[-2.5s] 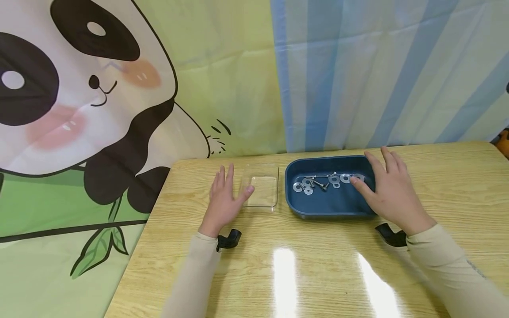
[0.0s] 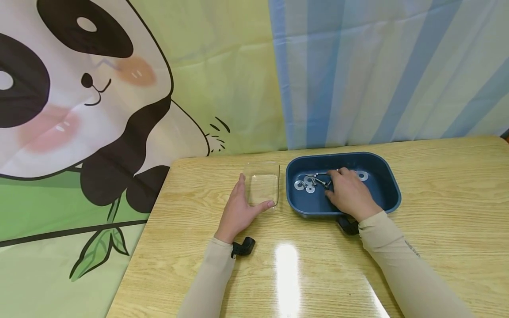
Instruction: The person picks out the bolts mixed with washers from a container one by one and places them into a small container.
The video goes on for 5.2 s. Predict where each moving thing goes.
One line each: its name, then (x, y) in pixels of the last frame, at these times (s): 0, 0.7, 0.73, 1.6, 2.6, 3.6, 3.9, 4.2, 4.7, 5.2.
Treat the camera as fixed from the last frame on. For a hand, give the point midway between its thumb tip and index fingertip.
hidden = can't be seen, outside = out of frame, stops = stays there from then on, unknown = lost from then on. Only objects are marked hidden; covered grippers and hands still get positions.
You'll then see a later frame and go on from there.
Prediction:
short silver bolt: (328, 184) (328, 184) (328, 184) hidden (327, 185) (317, 181) (314, 180) (308, 181) (298, 182) (288, 183)
right hand: (327, 182) (328, 188) (328, 188) (327, 192) (327, 186) (316, 180) (311, 180) (305, 180) (294, 182) (284, 184)

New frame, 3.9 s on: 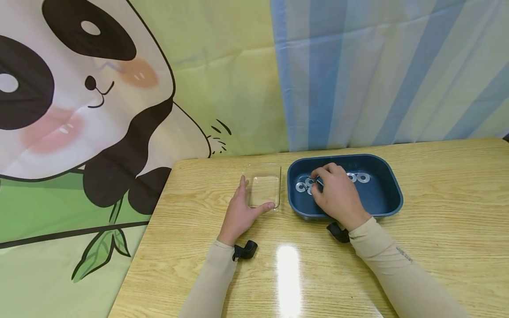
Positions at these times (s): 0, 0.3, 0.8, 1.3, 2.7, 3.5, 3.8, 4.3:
short silver bolt: (315, 182) (309, 183) (299, 183) (289, 185) (276, 189) (272, 194) (273, 187) (273, 187)
right hand: (312, 182) (306, 182) (295, 184) (286, 186) (272, 192) (273, 194) (275, 191) (282, 187)

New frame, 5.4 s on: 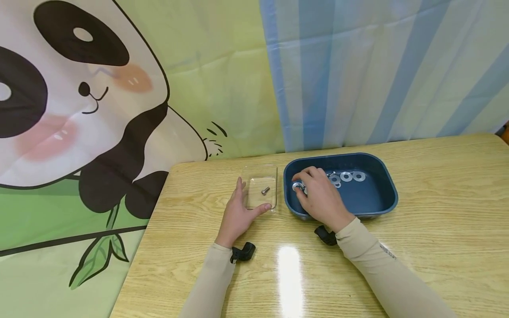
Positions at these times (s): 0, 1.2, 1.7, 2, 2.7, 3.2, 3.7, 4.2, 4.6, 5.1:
right hand: (292, 186) (307, 183) (311, 183) (313, 184) (314, 186) (314, 187) (314, 188) (315, 189) (316, 187) (315, 182)

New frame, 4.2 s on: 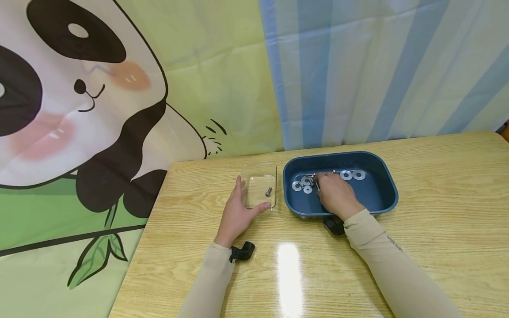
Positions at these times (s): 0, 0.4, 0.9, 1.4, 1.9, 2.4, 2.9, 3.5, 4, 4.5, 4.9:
silver hex bolt: (317, 184) (317, 183) (316, 180) (314, 177) (311, 175) (308, 175) (301, 175) (290, 178) (282, 180) (276, 182) (270, 183)
right hand: (315, 188) (316, 186) (315, 181) (312, 178) (309, 176) (306, 175) (298, 175) (287, 178) (278, 182) (272, 183) (267, 184)

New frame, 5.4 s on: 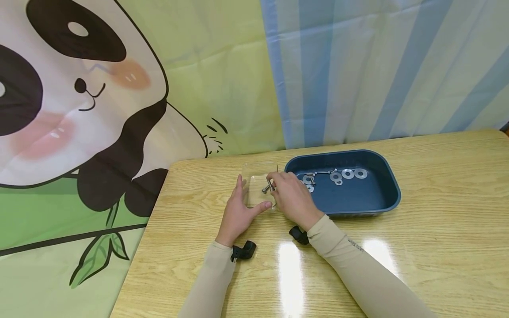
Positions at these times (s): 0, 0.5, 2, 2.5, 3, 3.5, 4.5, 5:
silver hex bolt: (270, 184) (270, 184) (261, 192) stops
right hand: (267, 187) (267, 187) (279, 184) (288, 182) (292, 182) (294, 182) (297, 183) (299, 187)

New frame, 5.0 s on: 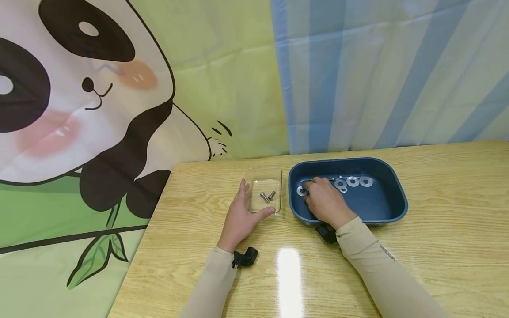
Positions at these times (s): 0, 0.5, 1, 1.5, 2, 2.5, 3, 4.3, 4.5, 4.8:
right hand: (303, 192) (304, 192) (306, 192) (311, 187) (319, 188) (320, 186) (321, 188) (308, 186) (306, 185) (303, 184)

